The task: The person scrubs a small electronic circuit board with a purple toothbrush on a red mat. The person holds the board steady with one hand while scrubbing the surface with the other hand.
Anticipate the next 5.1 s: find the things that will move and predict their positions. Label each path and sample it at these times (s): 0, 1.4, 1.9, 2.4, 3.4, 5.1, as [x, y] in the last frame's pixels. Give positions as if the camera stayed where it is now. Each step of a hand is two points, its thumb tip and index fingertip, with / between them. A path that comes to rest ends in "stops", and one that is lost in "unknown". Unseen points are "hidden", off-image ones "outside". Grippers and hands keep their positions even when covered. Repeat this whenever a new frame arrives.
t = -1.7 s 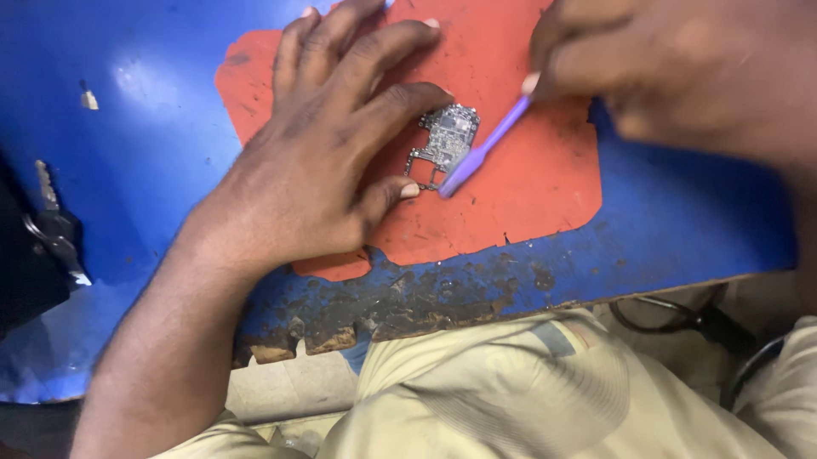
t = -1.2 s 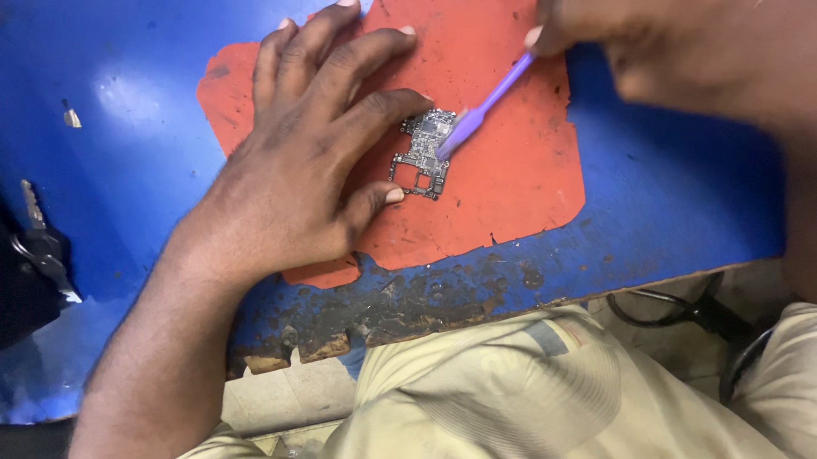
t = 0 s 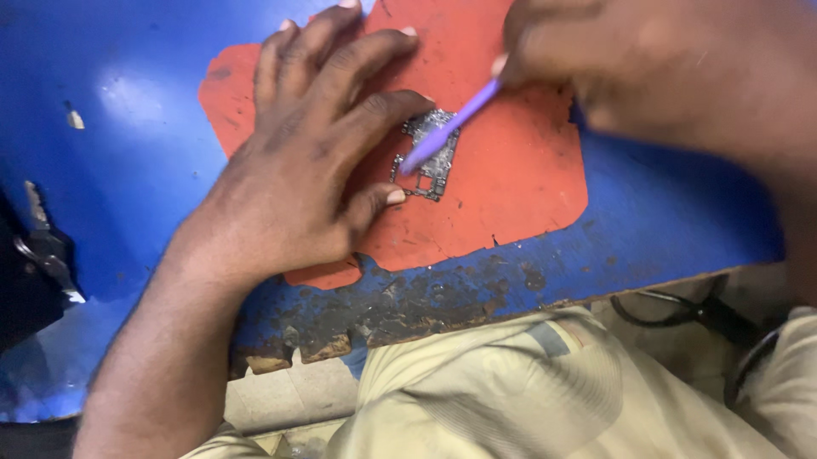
purple toothbrush: [488, 92] [473, 86] [498, 59] [477, 94] [488, 100] hidden
right hand: [561, 97]/[519, 85] [567, 77]/[541, 73] [571, 58]/[526, 53] [568, 77]/[521, 70] [576, 96]/[530, 83] unknown

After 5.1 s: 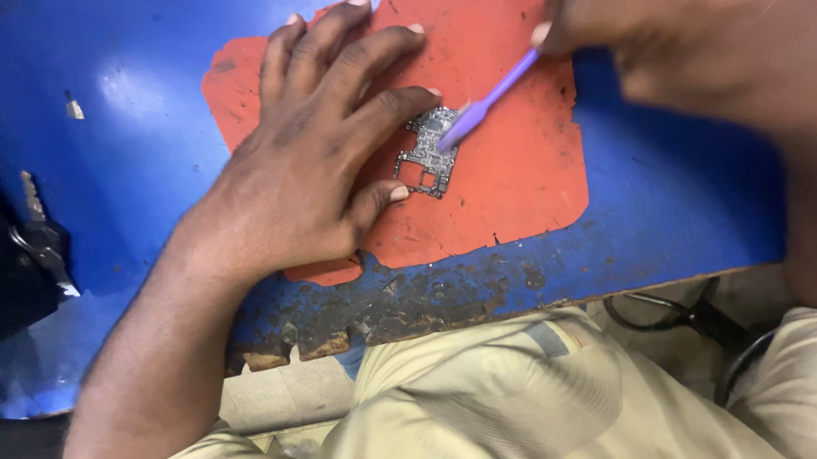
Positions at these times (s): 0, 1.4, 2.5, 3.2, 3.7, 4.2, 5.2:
purple toothbrush: hidden hidden [495, 95] [492, 112] [526, 62] [497, 118] [317, 137]
left hand: [393, 197]/[427, 99] [392, 198]/[428, 103] [390, 198]/[427, 103] [387, 198]/[427, 107] [389, 199]/[428, 105] [393, 202]/[431, 108] [312, 136]/[321, 138]

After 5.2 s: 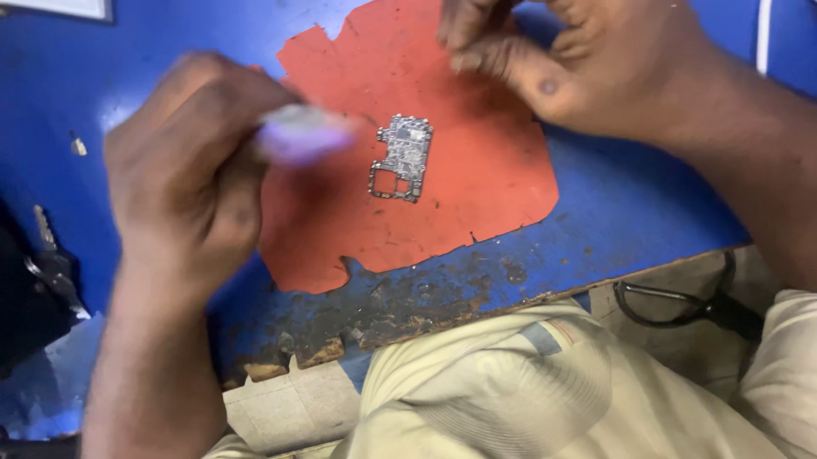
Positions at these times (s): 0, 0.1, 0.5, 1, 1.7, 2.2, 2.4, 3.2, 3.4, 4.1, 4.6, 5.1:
purple toothbrush: [274, 131] [261, 85] [285, 108] [299, 117] [288, 102] [316, 113] [310, 104] [301, 100] [325, 116] [297, 97] stops
left hand: [269, 130]/[278, 132] [256, 96]/[262, 89] [299, 119]/[308, 108] [302, 127]/[310, 120] [311, 115]/[306, 114] [325, 122]/[323, 116] [323, 122]/[324, 114] [314, 118]/[316, 118] [325, 129]/[330, 123] [306, 103]/[307, 102] [305, 106]/[306, 110] [304, 106]/[311, 102]
right hand: [474, 58]/[475, 50] [494, 31]/[490, 32] [504, 35]/[489, 39] [491, 44]/[474, 56] [492, 68]/[469, 68] [489, 64]/[467, 66] [489, 73]/[464, 71] [496, 88]/[465, 81] stops

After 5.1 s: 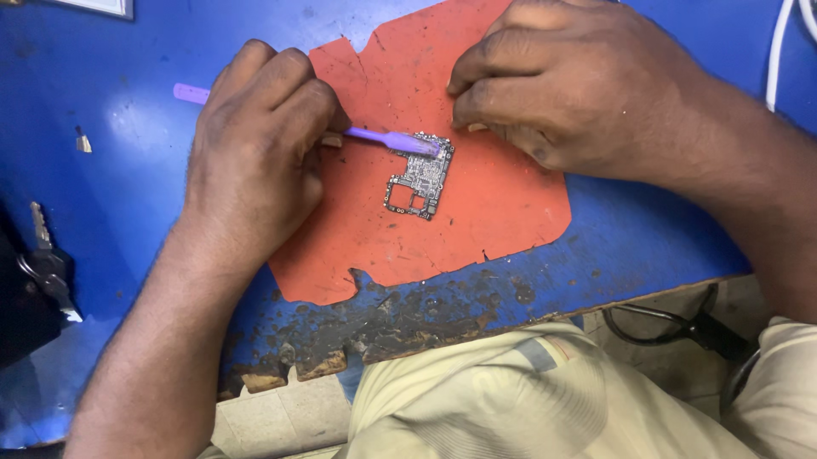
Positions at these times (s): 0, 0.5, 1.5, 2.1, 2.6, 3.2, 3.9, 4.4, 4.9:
purple toothbrush: [309, 122] [308, 123] [311, 123] [309, 123] [311, 122] [326, 134] [340, 147] [322, 132] [332, 141]
left hand: [317, 131]/[325, 129] [317, 131]/[324, 130] [316, 133]/[320, 138] [314, 137]/[321, 131] [314, 137]/[321, 134] [331, 149]/[335, 151] [337, 164]/[344, 163] [340, 156]/[342, 152] [346, 159]/[345, 159]

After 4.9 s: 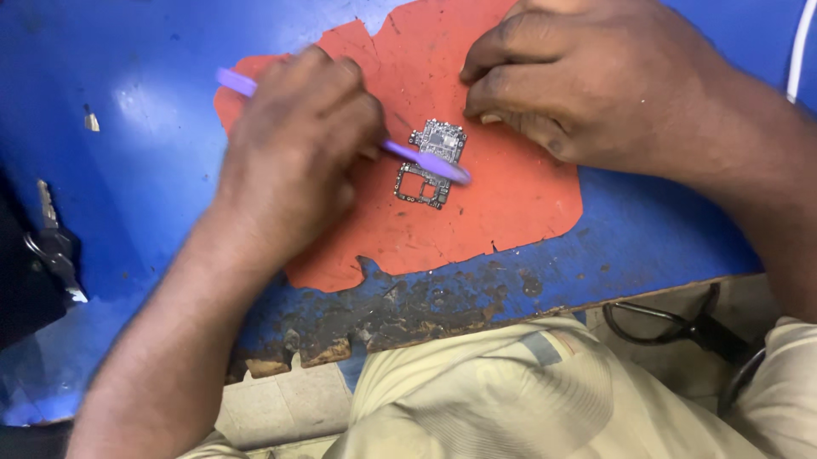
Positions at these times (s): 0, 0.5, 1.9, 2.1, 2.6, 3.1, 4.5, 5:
purple toothbrush: [345, 128] [350, 125] [320, 100] [325, 101] [346, 108] [347, 132] [349, 142] [333, 112]
left hand: [358, 147]/[358, 147] [360, 140]/[359, 141] [340, 116]/[340, 114] [345, 120]/[348, 122] [355, 122]/[351, 120] [347, 145]/[356, 139] [348, 160]/[359, 151] [351, 138]/[356, 132]
right hand: [525, 122]/[484, 109] [523, 118]/[483, 109] [505, 120]/[485, 107] [510, 118]/[483, 107] [508, 117]/[487, 107] [521, 122]/[479, 110] [517, 120]/[484, 110] [512, 119]/[487, 107]

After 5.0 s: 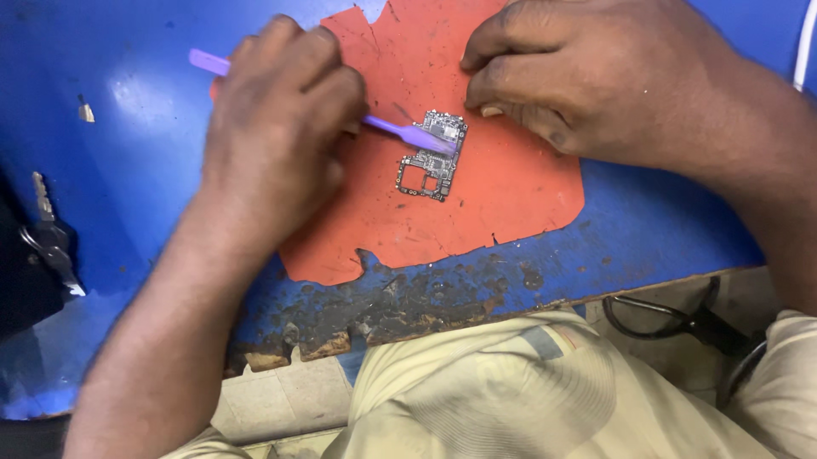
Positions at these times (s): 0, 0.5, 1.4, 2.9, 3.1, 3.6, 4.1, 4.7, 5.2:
purple toothbrush: [325, 105] [319, 103] [329, 105] [351, 135] [318, 113] [347, 130] [319, 119] [321, 123] [349, 147]
left hand: [345, 131]/[350, 125] [342, 123]/[342, 122] [347, 126]/[347, 120] [363, 141]/[363, 133] [336, 131]/[340, 123] [359, 144]/[368, 134] [339, 140]/[343, 132] [346, 148]/[352, 138] [359, 162]/[366, 153]
right hand: [510, 111]/[485, 99] [516, 118]/[480, 101] [505, 114]/[481, 102] [505, 119]/[478, 106] [521, 119]/[479, 105] [520, 118]/[482, 107] [519, 118]/[479, 106] [522, 123]/[482, 106] [511, 119]/[480, 108]

